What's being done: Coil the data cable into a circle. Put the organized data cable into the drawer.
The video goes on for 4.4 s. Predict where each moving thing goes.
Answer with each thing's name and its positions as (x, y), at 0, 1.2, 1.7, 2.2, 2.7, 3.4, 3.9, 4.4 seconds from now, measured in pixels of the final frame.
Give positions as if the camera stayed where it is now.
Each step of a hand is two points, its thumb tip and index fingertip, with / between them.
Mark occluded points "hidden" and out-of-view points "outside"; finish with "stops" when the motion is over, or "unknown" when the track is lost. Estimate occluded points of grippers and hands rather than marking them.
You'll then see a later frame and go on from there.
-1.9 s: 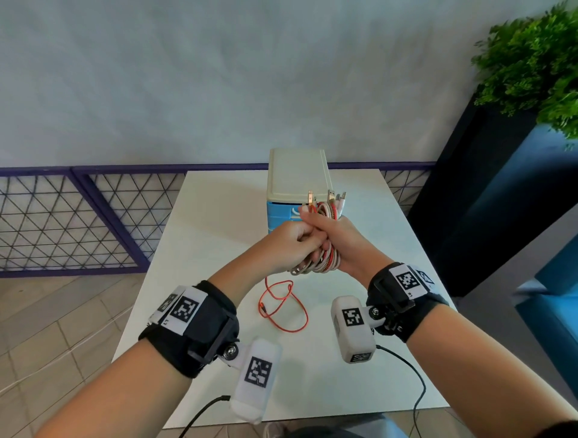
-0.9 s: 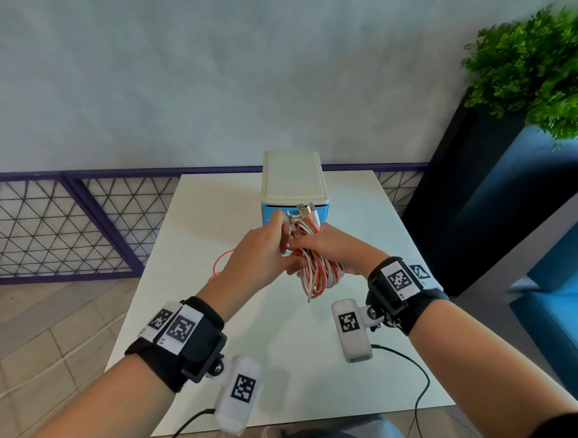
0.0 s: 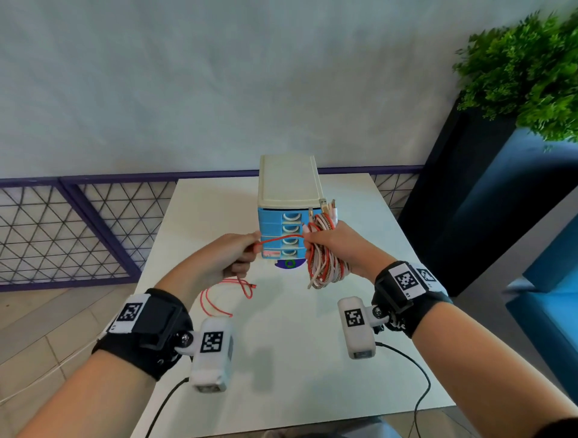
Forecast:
bundle of red and white data cables: (324, 251) (319, 239) (326, 238) (314, 256) (327, 247) (318, 246) (331, 245) (327, 246)
left hand: (262, 229)/(259, 250) (302, 244)/(305, 259) (287, 249)/(293, 251) (300, 247)/(280, 241) (282, 236)/(293, 241) (308, 234)/(306, 256) (295, 257)/(299, 259) (288, 229)/(288, 245)
right hand: (305, 238)/(305, 244) (307, 220)/(306, 228) (310, 219)/(306, 227) (292, 244)/(293, 253) (311, 233)/(314, 236) (301, 223)/(304, 235) (316, 235)/(315, 235) (313, 237)/(309, 234)

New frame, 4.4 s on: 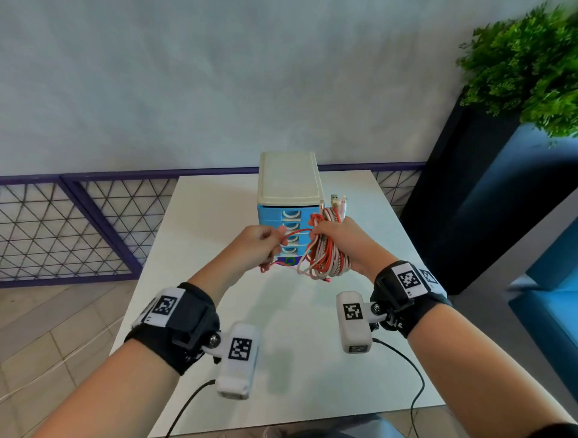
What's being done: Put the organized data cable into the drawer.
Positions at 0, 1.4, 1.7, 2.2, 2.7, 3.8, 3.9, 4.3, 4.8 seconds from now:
bundle of red and white data cables: (326, 244) (331, 242) (318, 254) (315, 248) (311, 270) (296, 278) (292, 278) (299, 251) (284, 224)
left hand: (286, 226)/(286, 243) (286, 249)/(291, 253) (296, 235)/(291, 227) (306, 239)/(306, 238) (293, 254)/(307, 212) (290, 279)/(289, 268) (288, 275)/(288, 264) (299, 250)/(304, 232) (260, 210)/(274, 198)
right hand: (312, 234)/(308, 232) (312, 235)/(313, 239) (300, 242)/(294, 249) (291, 214)/(290, 235) (293, 268)/(297, 267) (297, 293)/(302, 285) (294, 289)/(300, 282) (309, 257)/(306, 250) (297, 230)/(290, 215)

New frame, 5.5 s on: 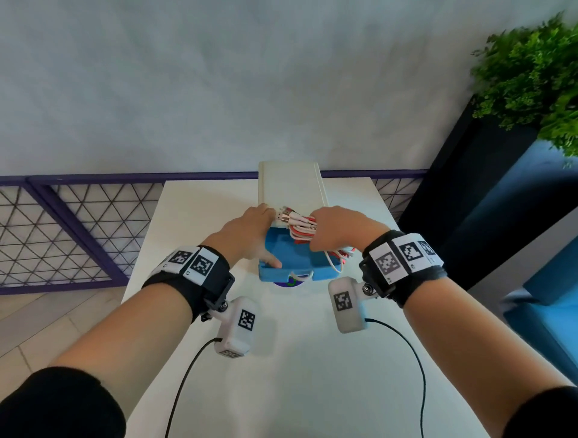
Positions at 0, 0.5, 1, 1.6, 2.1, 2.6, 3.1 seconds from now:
bundle of red and white data cables: (304, 227) (281, 240) (292, 246) (288, 241) (292, 231) hidden hidden
blue plastic drawer: (296, 256) (284, 265) (284, 265) (287, 262) (286, 254) (290, 234) (294, 235)
left hand: (280, 269)/(274, 224) (278, 243)/(287, 232) (282, 244)/(283, 238) (288, 285)/(283, 220) (284, 269)/(278, 228) (282, 232)/(279, 221) (280, 243)/(283, 219)
right hand: (313, 244)/(315, 233) (278, 252)/(293, 243) (305, 256)/(293, 242) (294, 261)/(294, 232) (284, 239)/(276, 249) (295, 218)/(301, 217) (311, 230)/(303, 219)

